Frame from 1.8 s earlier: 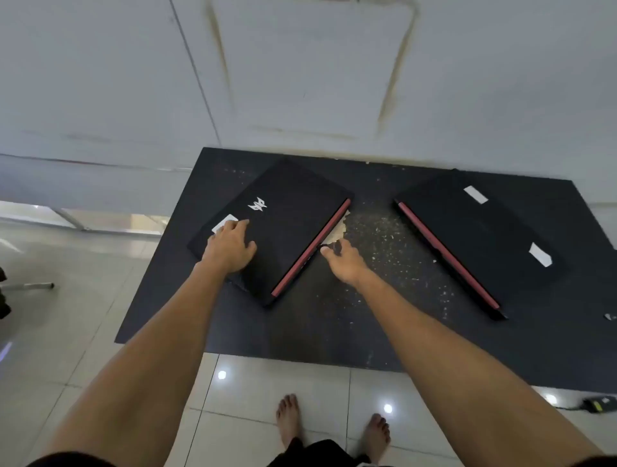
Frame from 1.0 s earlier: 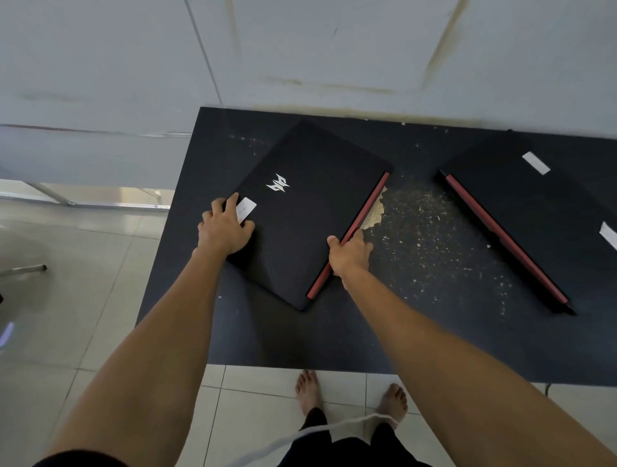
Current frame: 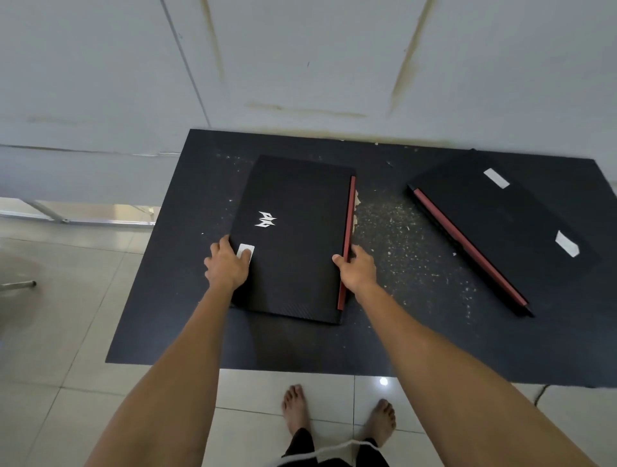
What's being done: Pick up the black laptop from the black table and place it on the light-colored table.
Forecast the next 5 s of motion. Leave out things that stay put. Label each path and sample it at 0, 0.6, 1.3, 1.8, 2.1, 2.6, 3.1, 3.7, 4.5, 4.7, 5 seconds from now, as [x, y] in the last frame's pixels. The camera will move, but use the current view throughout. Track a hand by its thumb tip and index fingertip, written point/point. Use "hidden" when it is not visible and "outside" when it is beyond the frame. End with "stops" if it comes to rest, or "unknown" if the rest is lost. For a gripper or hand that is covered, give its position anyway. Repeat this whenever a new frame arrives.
black laptop with silver logo: [294, 236] [320, 221] [324, 223] [346, 196] [381, 131] [477, 115] outside outside hidden hidden hidden
left hand: [246, 249]/[226, 237] [278, 239]/[257, 227] [281, 221]/[273, 235] [301, 198]/[296, 209] [320, 136]/[313, 144] [389, 118]/[377, 122] outside outside outside unknown
right hand: [335, 254]/[349, 246] [363, 237]/[375, 228] [366, 226]/[383, 245] [404, 194]/[411, 217] [458, 143]/[446, 171] [574, 129]/[530, 180] outside unknown

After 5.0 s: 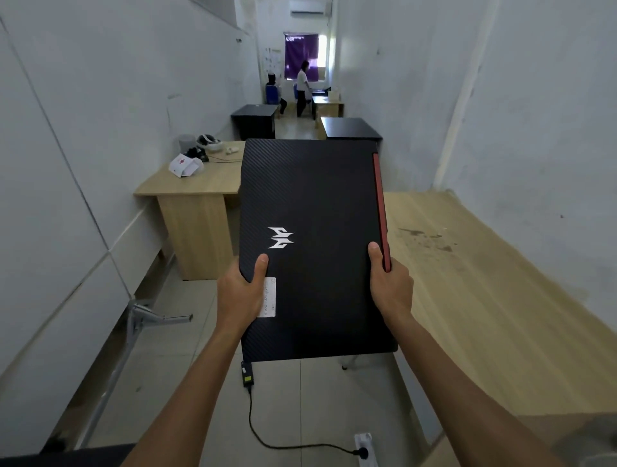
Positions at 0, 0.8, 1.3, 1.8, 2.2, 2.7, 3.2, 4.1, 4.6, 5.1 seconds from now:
black laptop with silver logo: [315, 246] [320, 186] [344, 172] [380, 170] [410, 181] [430, 190] [428, 197] [425, 186] [414, 182] [417, 195]
left hand: [263, 255]/[261, 259] [286, 185]/[285, 190] [317, 169]/[316, 175] [357, 163]/[357, 168] [389, 170]/[388, 178] [415, 180]/[412, 186] [419, 187]/[417, 193] [416, 176]/[416, 183] [406, 172]/[408, 179] [409, 185]/[409, 192]
right hand: [374, 242]/[368, 268] [357, 185]/[352, 206] [375, 170]/[369, 188] [407, 173]/[399, 192] [433, 187]/[425, 209] [446, 197]/[434, 212] [441, 204]/[426, 215] [435, 191]/[422, 204] [422, 185]/[412, 197] [426, 199]/[415, 210]

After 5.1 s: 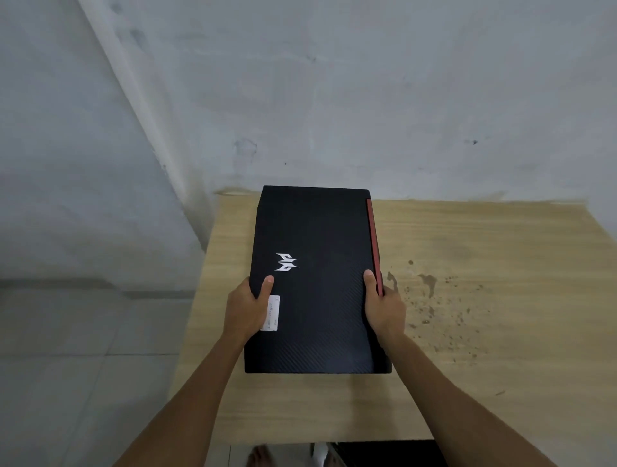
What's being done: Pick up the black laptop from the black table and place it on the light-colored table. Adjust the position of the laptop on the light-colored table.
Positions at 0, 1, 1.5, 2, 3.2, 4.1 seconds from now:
left hand: [268, 275]/[264, 278] [277, 266]/[262, 279] [275, 269]/[255, 273] [276, 273]/[257, 277] [281, 239]/[262, 239] [294, 223]/[280, 217]
right hand: [369, 271]/[362, 300] [357, 262]/[375, 283] [350, 269]/[373, 295] [352, 272]/[374, 289] [342, 226]/[366, 233] [358, 236]/[383, 248]

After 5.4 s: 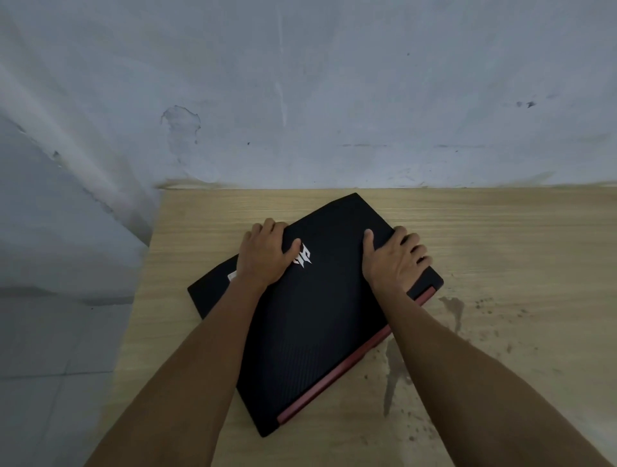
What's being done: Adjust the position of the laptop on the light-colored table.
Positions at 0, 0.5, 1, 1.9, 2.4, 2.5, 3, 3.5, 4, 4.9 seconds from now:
black laptop with silver logo: [316, 300] [316, 299] [340, 294] [338, 295] [284, 273] [281, 272] [280, 272] [279, 272] [278, 279] [288, 319]
left hand: [296, 238]/[283, 226] [256, 265]/[238, 254] [294, 237]/[287, 224] [253, 274]/[229, 270] [204, 253]/[184, 253] [202, 251]/[182, 251] [201, 250]/[181, 249] [198, 253]/[180, 250] [200, 290]/[171, 271] [210, 282]/[196, 250]
right hand: [372, 233]/[400, 240] [289, 234]/[295, 221] [336, 231]/[348, 228] [402, 252]/[435, 256] [352, 232]/[383, 234] [349, 231]/[381, 233] [349, 231]/[380, 234] [349, 235]/[382, 231] [360, 273]/[391, 261] [389, 258]/[411, 230]

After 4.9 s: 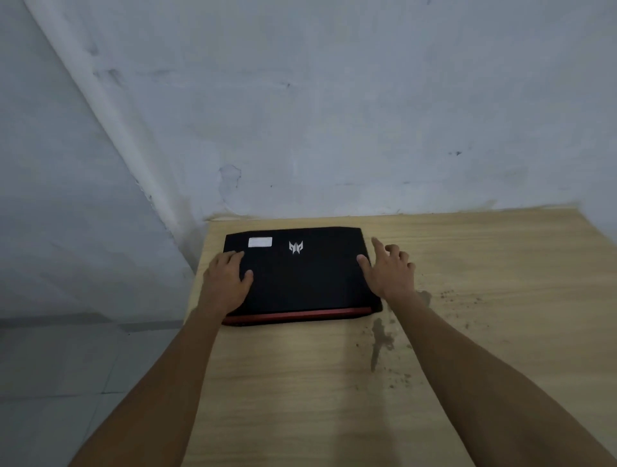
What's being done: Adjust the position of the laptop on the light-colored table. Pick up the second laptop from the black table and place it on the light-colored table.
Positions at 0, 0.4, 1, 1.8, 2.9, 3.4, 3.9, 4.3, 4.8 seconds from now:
left hand: [249, 270]/[239, 252] [307, 214]/[296, 193] [563, 226]/[551, 187] outside unknown
right hand: [362, 254]/[378, 238] [416, 204]/[433, 183] outside unknown

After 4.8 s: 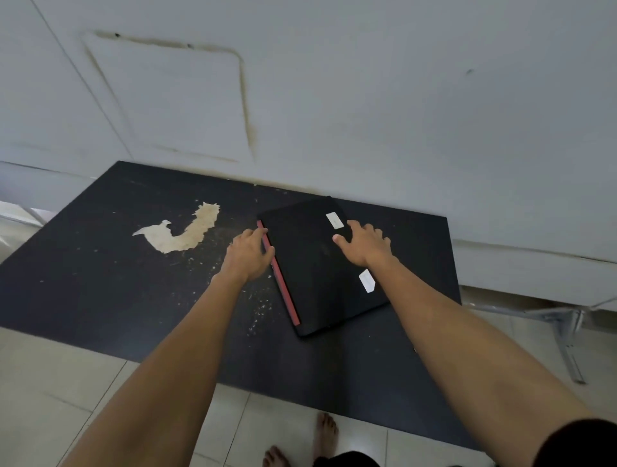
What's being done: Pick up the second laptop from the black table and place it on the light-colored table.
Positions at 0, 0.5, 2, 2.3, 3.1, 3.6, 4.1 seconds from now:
black laptop with two white stickers: [323, 265] [323, 265] [310, 261] [308, 261] [303, 262] stops
left hand: [271, 247]/[263, 230] [280, 270]/[269, 255] [280, 255]/[267, 237] [276, 257]/[259, 250] [271, 255]/[258, 252] stops
right hand: [336, 235]/[351, 223] [348, 251]/[362, 239] [336, 267]/[364, 260] [345, 260]/[364, 266] [343, 265]/[360, 277] [342, 266]/[359, 280] [345, 269]/[358, 283]

